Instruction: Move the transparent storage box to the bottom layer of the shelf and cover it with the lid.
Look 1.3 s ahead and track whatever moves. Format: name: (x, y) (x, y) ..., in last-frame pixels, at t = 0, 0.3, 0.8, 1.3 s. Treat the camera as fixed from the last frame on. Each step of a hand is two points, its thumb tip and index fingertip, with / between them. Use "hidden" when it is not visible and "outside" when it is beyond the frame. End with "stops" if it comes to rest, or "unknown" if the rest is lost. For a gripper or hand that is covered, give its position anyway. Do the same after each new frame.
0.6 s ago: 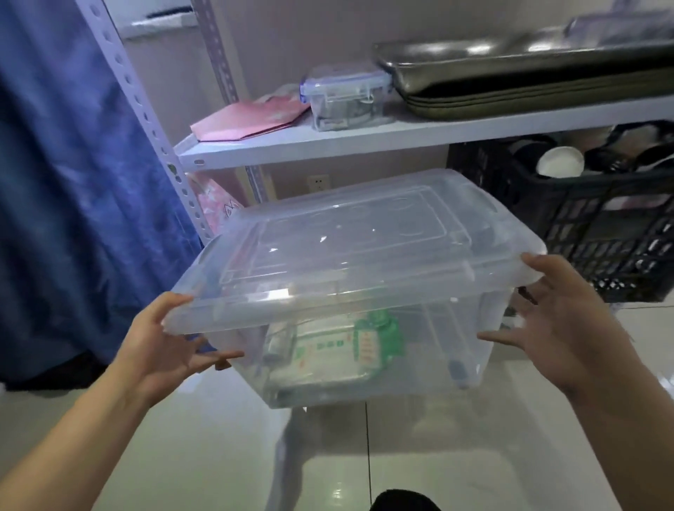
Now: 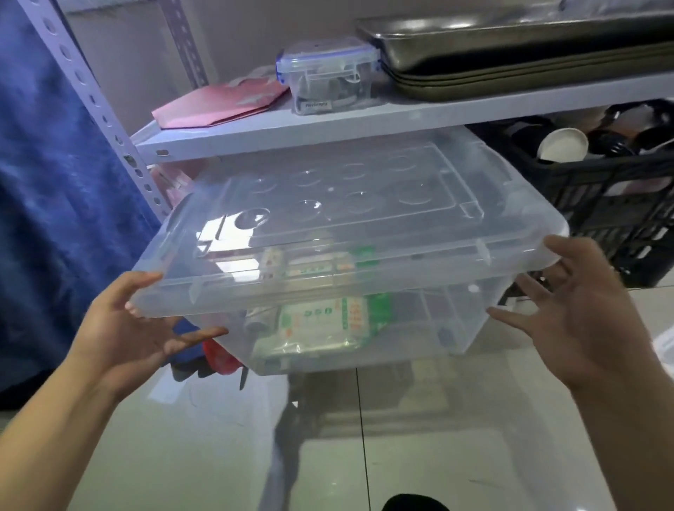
large transparent storage box with lid: (351, 253) (342, 248) (340, 240) (339, 215)
left hand: (166, 279)/(183, 260) (228, 298)/(198, 261) (293, 284)/(280, 245) (300, 232)/(283, 180)
right hand: (544, 244)/(534, 238) (457, 282)/(497, 244) (406, 274)/(409, 240) (389, 198)/(393, 170)

